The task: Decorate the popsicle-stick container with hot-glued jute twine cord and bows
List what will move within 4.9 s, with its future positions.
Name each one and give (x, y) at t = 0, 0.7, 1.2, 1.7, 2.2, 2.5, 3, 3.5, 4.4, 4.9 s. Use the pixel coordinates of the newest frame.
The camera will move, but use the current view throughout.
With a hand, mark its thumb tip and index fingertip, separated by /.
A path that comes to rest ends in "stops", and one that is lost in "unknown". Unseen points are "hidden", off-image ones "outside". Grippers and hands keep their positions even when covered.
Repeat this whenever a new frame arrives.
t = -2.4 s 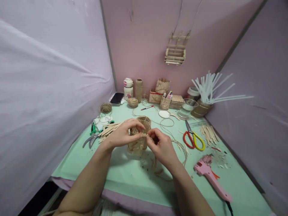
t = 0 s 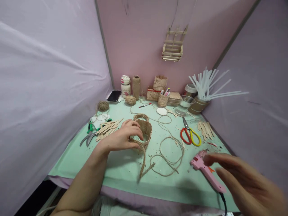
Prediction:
popsicle-stick container: (141, 136) (142, 132) (138, 138) (138, 142) stops
braided jute cord: (144, 160) (144, 155) (137, 141) (137, 147) (138, 147) stops
pink hot glue gun: (204, 168) (204, 165) (189, 161) (166, 154) (160, 157) stops
left hand: (142, 148)/(143, 142) (141, 141)/(139, 140) (136, 130)/(133, 130) (136, 135)/(136, 134) stops

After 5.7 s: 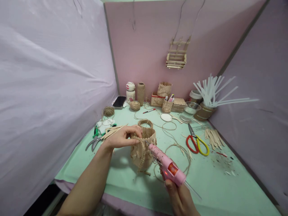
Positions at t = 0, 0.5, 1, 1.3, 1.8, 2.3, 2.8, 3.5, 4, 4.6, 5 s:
braided jute cord: (143, 155) (143, 155) (142, 155) (142, 155) (142, 155) (143, 155) (148, 147) (149, 143) (148, 143) (149, 144) (147, 152)
pink hot glue gun: (168, 166) (170, 166) (172, 165) (172, 165) (208, 168) (208, 177) stops
left hand: (140, 143)/(140, 141) (140, 143)/(140, 141) (140, 142)/(140, 141) (140, 143)/(140, 141) (141, 143)/(140, 141) (141, 143)/(140, 141) (141, 144)/(141, 142) (142, 144)/(141, 143) (141, 144)/(142, 143) (147, 146)/(144, 147) (146, 155)/(144, 153)
right hand: (164, 183)/(163, 166) (167, 181)/(164, 166) (168, 180)/(167, 163) (169, 179)/(167, 163) (203, 171)/(213, 178) (176, 166)/(183, 158) (153, 150)/(150, 151) (155, 142)/(156, 146) (155, 141)/(152, 139) (154, 142)/(150, 142) (150, 153)/(148, 152)

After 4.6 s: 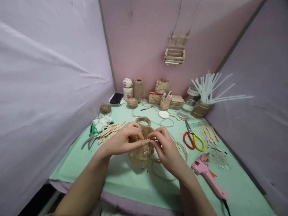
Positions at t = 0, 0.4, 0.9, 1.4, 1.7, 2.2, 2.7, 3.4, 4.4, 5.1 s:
popsicle-stick container: (141, 148) (142, 145) (142, 147) (143, 146) (143, 145) (143, 145) (144, 144) (145, 142) (144, 143) (144, 145)
braided jute cord: (147, 142) (145, 149) (140, 159) (140, 159) (142, 158) (143, 159) (145, 155) (148, 155) (145, 140) (145, 142)
pink hot glue gun: (206, 172) (206, 172) (206, 172) (206, 172) (206, 172) (206, 172) (206, 172) (206, 172) (204, 170) (170, 156)
left hand: (145, 144)/(142, 145) (144, 152)/(142, 151) (134, 156)/(136, 152) (136, 156)/(136, 153) (140, 160)/(140, 155) (144, 169)/(143, 152) (143, 155)/(141, 154) (141, 152)/(140, 152) (136, 140)/(135, 139) (138, 141)/(136, 137)
right hand: (152, 140)/(148, 139) (148, 150)/(146, 150) (146, 160)/(144, 154) (145, 156)/(144, 158) (148, 157)/(145, 155) (152, 156)/(146, 151) (149, 151)/(146, 152) (155, 167)/(157, 168) (200, 173)/(209, 177) (167, 166)/(161, 155)

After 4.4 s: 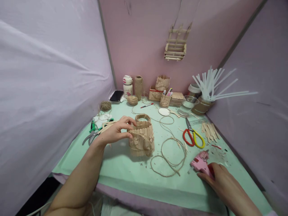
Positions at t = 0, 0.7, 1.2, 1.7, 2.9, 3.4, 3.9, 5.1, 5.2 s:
braided jute cord: (143, 136) (143, 139) (130, 166) (114, 145) stops
pink hot glue gun: (202, 166) (167, 153) (143, 159) (168, 153) (154, 150) (155, 150) (155, 150) (159, 150) (160, 150)
left hand: (134, 137)/(133, 135) (136, 137)/(134, 133) (139, 138)/(138, 132) (135, 131)/(139, 127) stops
right hand: (198, 169)/(207, 173) (163, 162)/(158, 151) (139, 171)/(136, 162) (160, 165)/(152, 153) (153, 163)/(149, 155) (153, 163)/(150, 154) (153, 163)/(150, 155) (158, 162)/(153, 152) (158, 162)/(153, 152)

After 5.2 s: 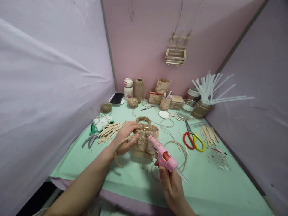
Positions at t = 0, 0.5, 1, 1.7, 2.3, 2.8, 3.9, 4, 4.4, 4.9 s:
braided jute cord: (117, 148) (117, 147) (117, 147) (118, 147) (135, 140) (138, 143) (148, 135) (149, 135) (151, 135) (151, 137)
pink hot glue gun: (162, 154) (165, 155) (168, 155) (172, 155) (200, 166) (202, 172) stops
left hand: (138, 135)/(142, 130) (139, 135)/(142, 130) (138, 135)/(142, 130) (138, 135)/(142, 130) (137, 138)/(143, 126) (137, 134)/(145, 129) (140, 136)/(143, 136) (142, 136)/(142, 137) (146, 137)/(144, 140) (147, 140)/(145, 142)
right hand: (161, 165)/(155, 155) (163, 166)/(158, 156) (165, 167)/(161, 156) (169, 167)/(166, 160) (198, 170)/(204, 176) (136, 156)/(149, 149) (158, 136)/(156, 139) (158, 136)/(156, 140) (159, 136)/(159, 141) (158, 135)/(160, 141)

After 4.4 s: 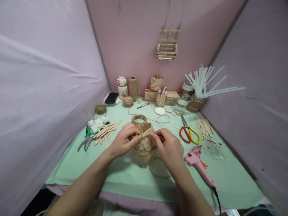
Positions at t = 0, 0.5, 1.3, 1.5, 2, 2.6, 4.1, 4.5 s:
left hand: (141, 136)/(139, 139) (142, 138)/(141, 141) (142, 140)/(142, 138) (140, 138)/(142, 137) (144, 139)/(143, 141) (143, 138)/(142, 133) (147, 136)/(147, 124) (146, 131)/(149, 122)
right hand: (153, 133)/(154, 138) (153, 132)/(156, 138) (150, 133)/(148, 130) (149, 133)/(148, 135) (150, 136)/(149, 138) (147, 138)/(146, 128) (153, 134)/(153, 124) (156, 137)/(156, 123)

